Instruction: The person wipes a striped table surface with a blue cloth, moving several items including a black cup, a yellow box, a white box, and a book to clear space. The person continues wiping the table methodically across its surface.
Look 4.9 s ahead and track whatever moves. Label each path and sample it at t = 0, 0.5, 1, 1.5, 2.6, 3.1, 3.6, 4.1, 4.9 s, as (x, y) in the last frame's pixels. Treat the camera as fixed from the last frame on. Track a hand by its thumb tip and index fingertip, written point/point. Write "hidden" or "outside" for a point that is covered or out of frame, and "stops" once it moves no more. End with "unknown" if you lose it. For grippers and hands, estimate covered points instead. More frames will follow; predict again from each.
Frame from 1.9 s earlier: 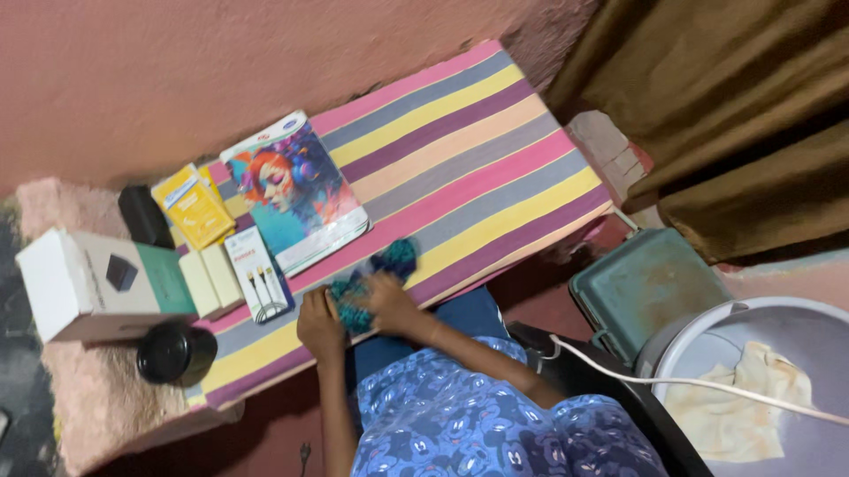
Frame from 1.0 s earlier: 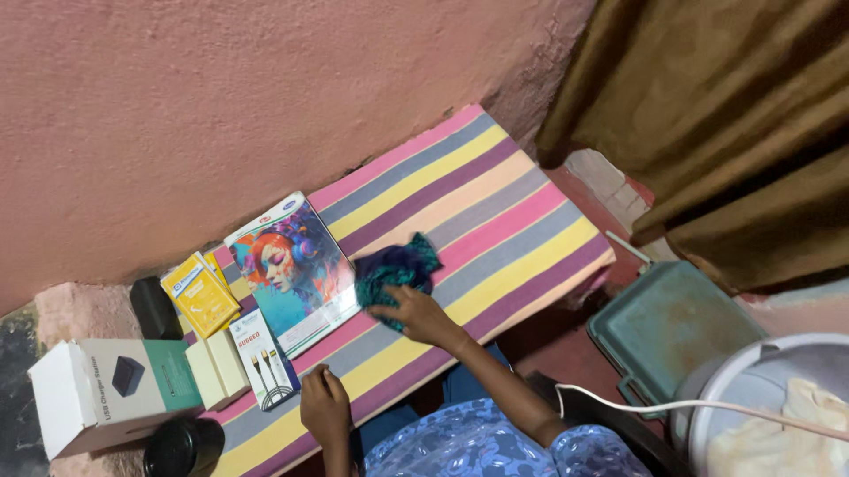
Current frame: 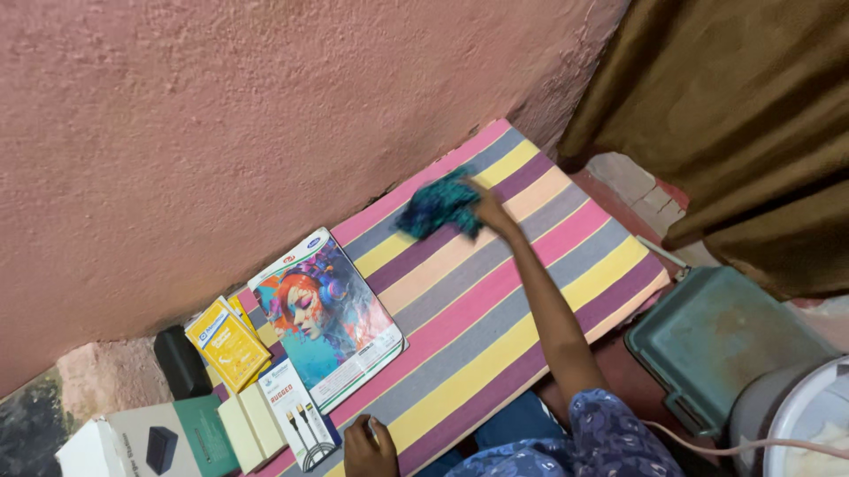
teal patterned cloth: (442, 207) (408, 377) (597, 270) (510, 372) (508, 326) (481, 315) (483, 286) (459, 383) (419, 403)
left hand: (374, 419)/(367, 417) (373, 418)/(365, 412) (377, 416)/(369, 413) (376, 420)/(370, 418) (379, 425)/(375, 422) (381, 428)/(377, 428) (385, 430)/(381, 428) (381, 425)/(374, 420) (387, 433)/(378, 425)
right hand: (462, 207)/(459, 182) (471, 388)/(436, 376) (572, 314)/(595, 282) (554, 372)/(537, 342) (503, 368)/(502, 335) (482, 358)/(477, 327) (500, 306)/(501, 270) (478, 418)/(464, 397) (427, 400)/(406, 393)

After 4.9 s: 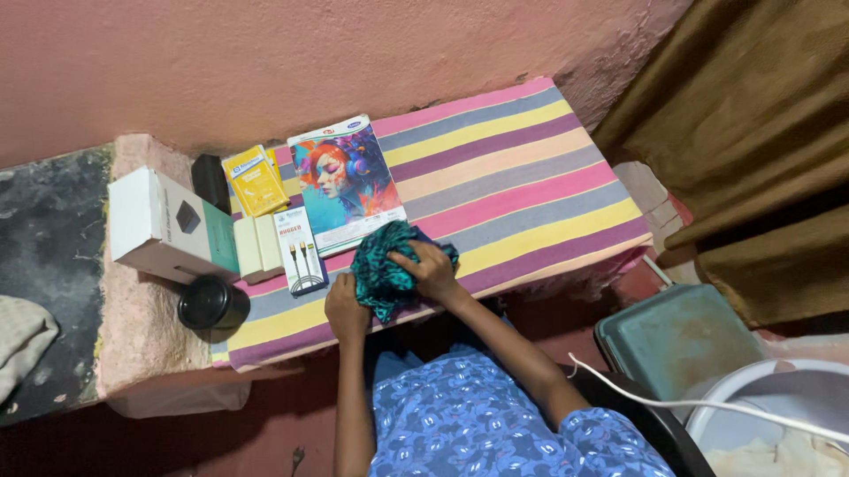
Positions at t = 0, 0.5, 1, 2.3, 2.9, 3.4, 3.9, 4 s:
teal patterned cloth: (397, 265) (472, 214) (563, 191) (465, 122) (550, 133) (591, 212) (536, 222) (517, 203)
right hand: (404, 268)/(389, 250) (501, 232)/(492, 204) (568, 210)/(590, 189) (478, 150)/(470, 116) (556, 171)/(564, 142) (572, 247)/(580, 222) (508, 249)/(510, 224) (485, 232)/(510, 200)

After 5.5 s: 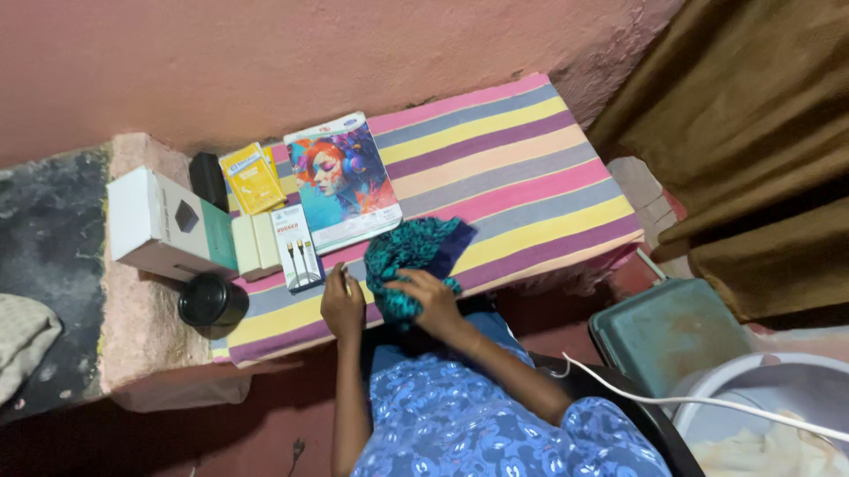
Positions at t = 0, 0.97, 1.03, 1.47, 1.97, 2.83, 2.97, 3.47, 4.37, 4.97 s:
teal patterned cloth: (414, 262) (454, 242) (459, 235) (512, 235) (556, 212) (461, 170) (458, 165) (436, 201) (368, 282) (281, 307)
left hand: (347, 276)/(341, 266) (336, 279)/(336, 270) (337, 280)/(337, 272) (447, 365)/(457, 341) outside (398, 354)/(426, 307) (355, 368)/(383, 327) (290, 401)/(309, 360) (295, 413)/(302, 382) (251, 443)/(269, 402)
right hand: (405, 306)/(389, 288) (472, 266)/(474, 243) (486, 261)/(482, 237) (537, 247)/(534, 227) (570, 223)/(570, 205) (436, 195)/(447, 152) (431, 184)/(445, 150) (426, 205)/(434, 190) (359, 307)/(342, 282) (282, 322)/(256, 298)

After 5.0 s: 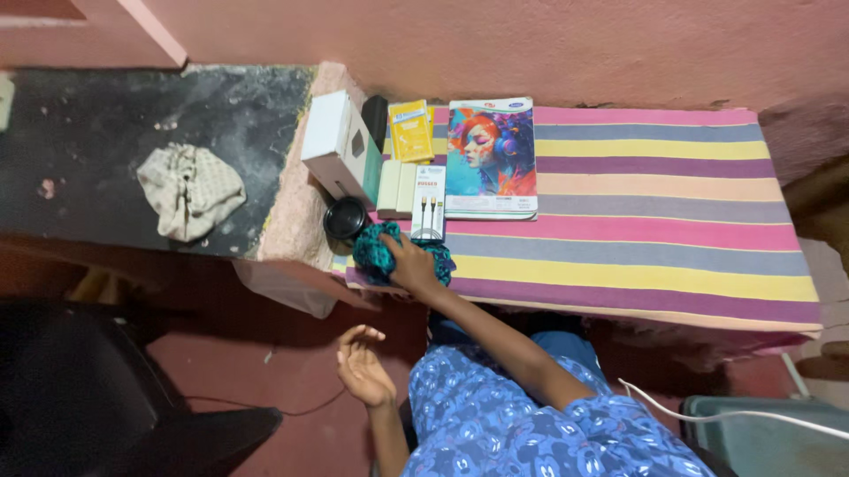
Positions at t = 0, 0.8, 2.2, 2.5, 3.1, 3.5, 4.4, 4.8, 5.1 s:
teal patterned cloth: (395, 256) (553, 281) (663, 261) (551, 208) (500, 174) (514, 212) (540, 267) (563, 274) (577, 256)
left hand: (338, 353)/(362, 328) (430, 267)/(439, 264) (486, 248)/(482, 246) (482, 245)/(478, 245) (491, 242)/(480, 213) (490, 242)/(471, 216) (466, 237)/(471, 224) (476, 238)/(474, 225) (482, 240)/(478, 228)
right hand: (391, 268)/(379, 239) (572, 300)/(582, 275) (657, 252)/(684, 234) (558, 218)/(565, 194) (491, 183)/(486, 152) (500, 225)/(499, 199) (527, 276)/(539, 251) (530, 277)/(563, 235) (563, 260)/(578, 233)

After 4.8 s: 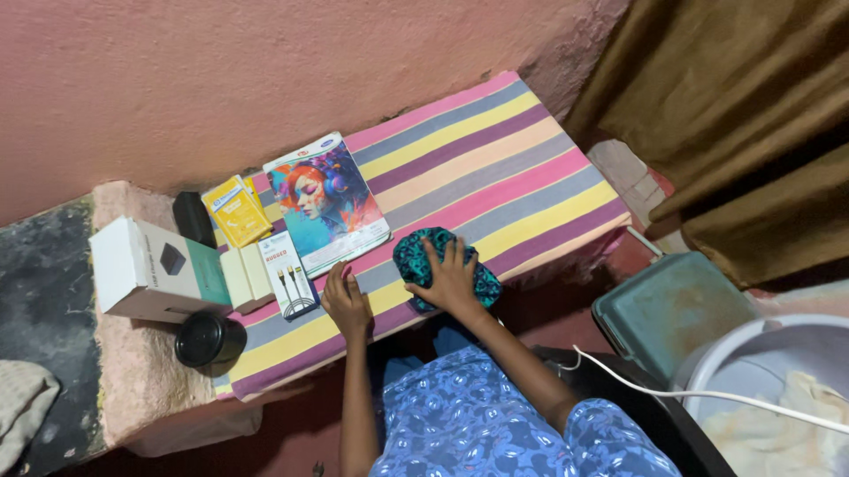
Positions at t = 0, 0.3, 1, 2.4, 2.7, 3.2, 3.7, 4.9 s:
teal patterned cloth: (442, 266) (444, 245) (420, 213) (471, 123) (499, 117) (538, 174) (541, 221) (537, 199)
right hand: (418, 283)/(424, 234) (435, 255)/(434, 226) (406, 213)/(402, 188) (482, 122)/(476, 98) (521, 132)/(521, 102) (551, 201)/(556, 173) (527, 239)/(555, 212) (539, 208)/(550, 174)

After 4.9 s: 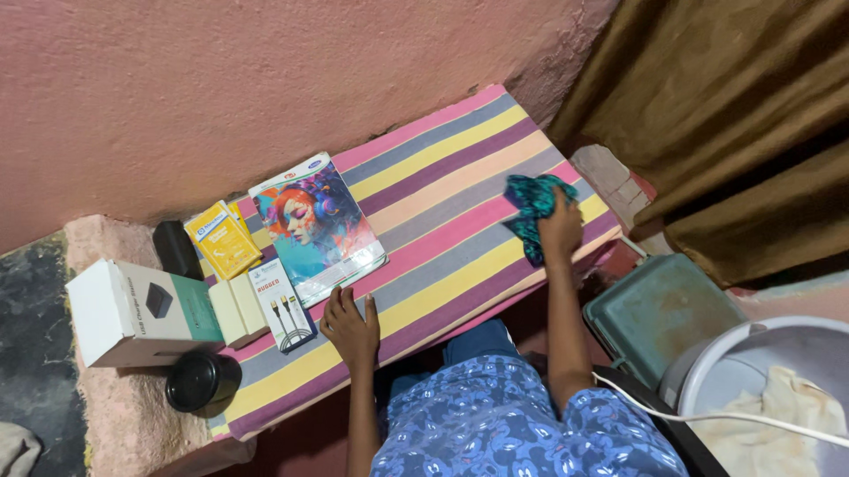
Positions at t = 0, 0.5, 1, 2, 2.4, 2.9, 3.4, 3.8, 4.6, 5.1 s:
teal patterned cloth: (539, 211) (412, 310) (524, 236) (361, 339) (543, 243) (375, 329) (333, 362) (527, 253) (481, 254) (525, 225)
left hand: (370, 299)/(350, 290) (367, 300)/(353, 292) (365, 298)/(351, 291) (286, 405)/(259, 412) (291, 393)/(273, 385) (288, 397)/(267, 389) (285, 403)/(262, 398) (283, 401)/(257, 405) (333, 332)/(331, 325) (354, 324)/(353, 318)
right hand: (540, 220)/(550, 186) (410, 340)/(398, 306) (529, 248)/(539, 213) (363, 350)/(337, 346) (543, 257)/(539, 223) (374, 352)/(344, 339) (347, 378)/(309, 379) (529, 269)/(525, 235) (483, 258)/(495, 220) (504, 233)/(517, 200)

